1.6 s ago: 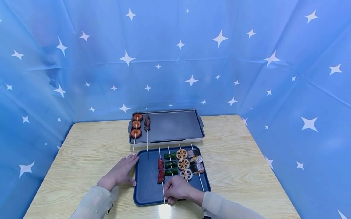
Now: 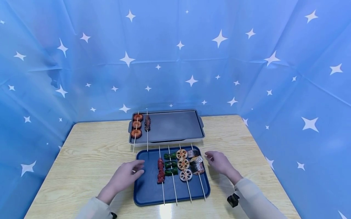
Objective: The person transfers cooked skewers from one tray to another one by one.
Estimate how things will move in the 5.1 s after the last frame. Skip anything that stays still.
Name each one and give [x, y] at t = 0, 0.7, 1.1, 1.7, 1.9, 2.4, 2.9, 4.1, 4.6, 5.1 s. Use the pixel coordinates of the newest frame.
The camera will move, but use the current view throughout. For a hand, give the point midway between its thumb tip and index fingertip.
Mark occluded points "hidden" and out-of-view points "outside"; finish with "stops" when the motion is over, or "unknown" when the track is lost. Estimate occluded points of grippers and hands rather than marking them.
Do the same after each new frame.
brown meat skewer: [148, 124] [148, 124] [148, 124] [148, 124] [147, 124] [148, 124] [148, 123] [151, 118] [149, 125] [152, 140]
left hand: [148, 166] [153, 157] [153, 154] [153, 149] [154, 148] [157, 145] [157, 145] [159, 147] [156, 157] [154, 173]

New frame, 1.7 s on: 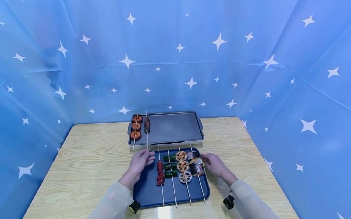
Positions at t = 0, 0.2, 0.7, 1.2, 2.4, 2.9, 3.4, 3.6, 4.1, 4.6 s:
brown meat skewer: [147, 125] [147, 126] [147, 125] [148, 125] [151, 120] [148, 127] [152, 142] [153, 148] [152, 161] [148, 165]
left hand: [153, 151] [154, 149] [156, 147] [156, 147] [159, 149] [156, 159] [154, 175] [151, 182] [141, 195] [136, 200]

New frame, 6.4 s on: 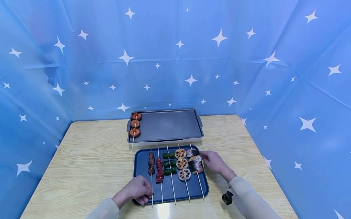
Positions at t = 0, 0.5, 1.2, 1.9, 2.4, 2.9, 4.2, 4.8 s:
left hand: [156, 195] [146, 180] [132, 160] [134, 156] [134, 153] [136, 149] stops
right hand: [206, 156] [206, 156] [209, 159] [210, 171] stops

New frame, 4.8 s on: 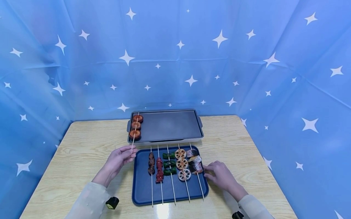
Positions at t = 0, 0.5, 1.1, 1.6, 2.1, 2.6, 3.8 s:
orange mushroom skewer: [136, 126] [136, 123] [134, 127] [135, 135] [140, 150] [139, 159] [141, 166]
left hand: [138, 149] [139, 149] [139, 155] [139, 166] [136, 185] [132, 197] [142, 203]

